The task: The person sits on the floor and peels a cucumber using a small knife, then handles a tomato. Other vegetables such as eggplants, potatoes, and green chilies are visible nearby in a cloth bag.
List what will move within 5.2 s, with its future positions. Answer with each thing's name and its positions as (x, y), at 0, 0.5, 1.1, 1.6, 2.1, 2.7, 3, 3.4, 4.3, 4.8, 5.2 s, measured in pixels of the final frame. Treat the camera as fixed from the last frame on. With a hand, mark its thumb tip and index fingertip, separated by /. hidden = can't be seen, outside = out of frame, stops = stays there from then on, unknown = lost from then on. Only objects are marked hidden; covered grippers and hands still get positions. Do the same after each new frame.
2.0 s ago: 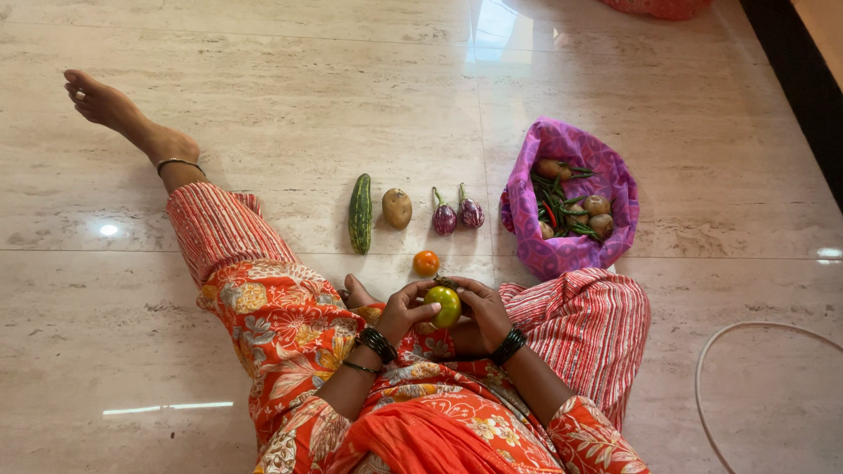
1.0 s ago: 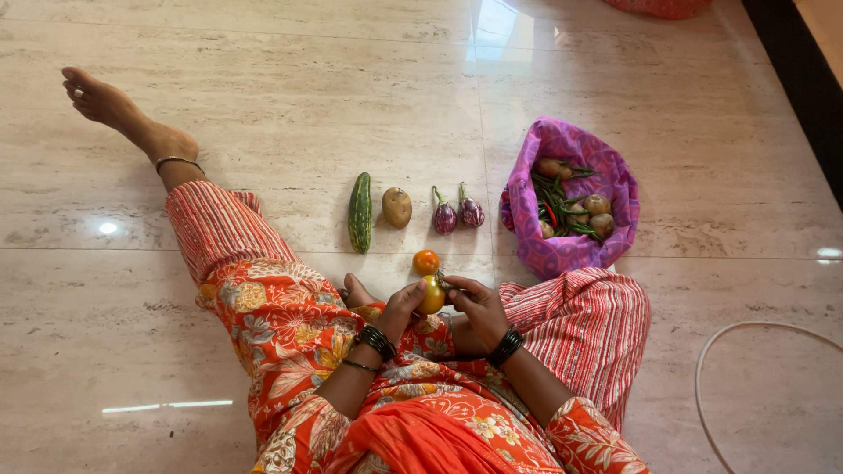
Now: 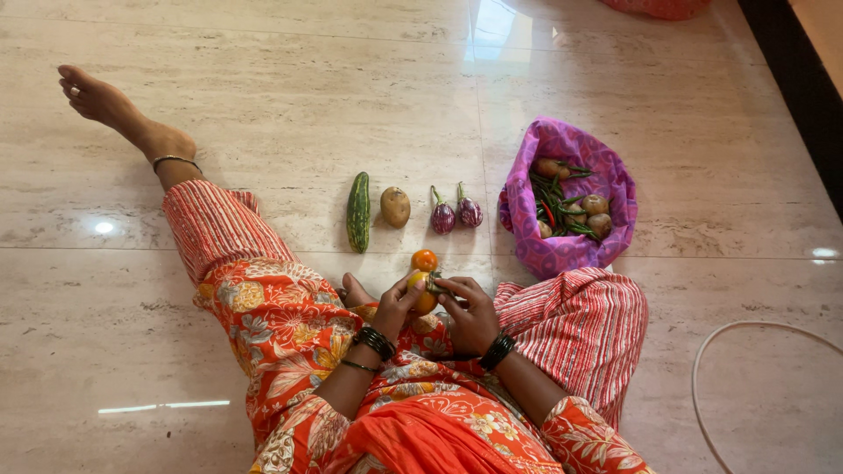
green-orange tomato: (421, 292) (424, 282) (436, 298) (413, 280) (430, 293) (424, 288) (438, 306) (423, 285) (438, 306) (421, 284) (418, 285)
left hand: (418, 281)/(419, 271) (419, 286)/(414, 267) (429, 292)/(432, 279) (406, 273)/(412, 264) (418, 281)/(433, 288) (412, 279)/(423, 274) (432, 295)/(437, 284) (412, 279)/(417, 267) (431, 298)/(435, 284) (408, 277)/(414, 266) (401, 271)/(418, 277)
right hand: (441, 298)/(437, 283) (455, 286)/(447, 275) (459, 284)/(450, 277) (442, 299)/(435, 285) (452, 291)/(445, 279) (447, 295)/(441, 282) (455, 289)/(448, 276) (449, 294)/(443, 280) (455, 289)/(446, 278) (449, 295)/(442, 281) (439, 305)/(431, 289)

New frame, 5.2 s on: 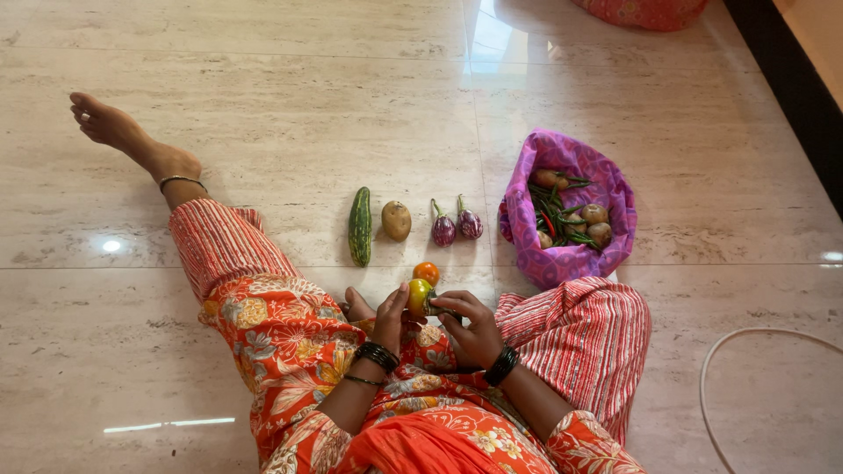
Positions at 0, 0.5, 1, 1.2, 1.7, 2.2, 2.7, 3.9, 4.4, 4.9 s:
green-orange tomato: (419, 298) (431, 311) (415, 293) (414, 295) (423, 306) (431, 313) (419, 290) (414, 295) (435, 318) (420, 305)
left hand: (402, 284)/(420, 290) (415, 293)/(431, 304) (398, 284)/(413, 281) (395, 284)/(412, 284) (407, 288)/(426, 294) (416, 295)/(432, 299) (405, 287)/(409, 274) (415, 297)/(408, 277) (439, 320)/(437, 293) (422, 306)/(406, 278)
right hand: (440, 317)/(432, 301) (453, 305)/(445, 291) (442, 312)/(435, 298) (437, 319)/(430, 301) (445, 315)/(435, 305) (453, 305)/(444, 292) (443, 312)/(440, 297) (440, 316)/(433, 300) (452, 304)/(444, 289) (447, 310)/(441, 296)

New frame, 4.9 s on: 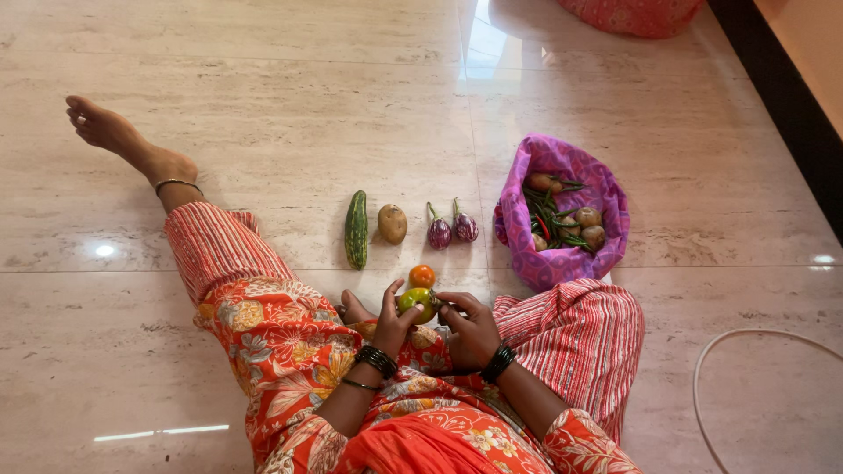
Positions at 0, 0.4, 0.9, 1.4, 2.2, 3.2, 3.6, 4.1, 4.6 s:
green-orange tomato: (416, 305) (429, 317) (421, 304) (429, 316) (417, 304) (416, 297) (419, 302) (433, 309) (416, 297)
left hand: (418, 306)/(402, 279) (429, 318)/(422, 283) (412, 298)/(412, 286) (424, 303)/(432, 303) (416, 297)/(419, 290) (407, 293)/(412, 286) (418, 299)/(412, 285) (423, 305)/(426, 290) (407, 292)/(402, 287)

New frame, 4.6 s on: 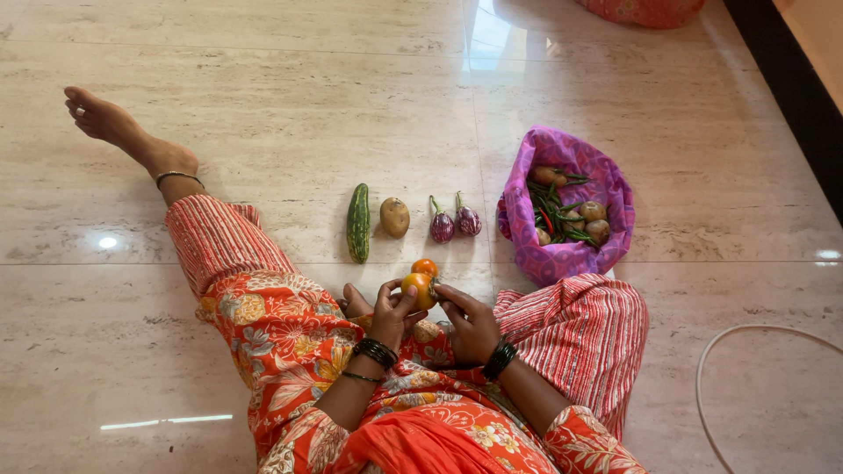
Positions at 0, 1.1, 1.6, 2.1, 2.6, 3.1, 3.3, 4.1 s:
green-orange tomato: (419, 291) (416, 288) (429, 298) (413, 295) (436, 316) (414, 295) (421, 301) (414, 296)
left hand: (410, 286)/(405, 281) (412, 290)/(402, 274) (426, 301)/(418, 282) (408, 287)/(405, 284) (431, 312)/(432, 292) (410, 295)/(405, 276) (418, 298)/(416, 282) (416, 296)/(405, 281)

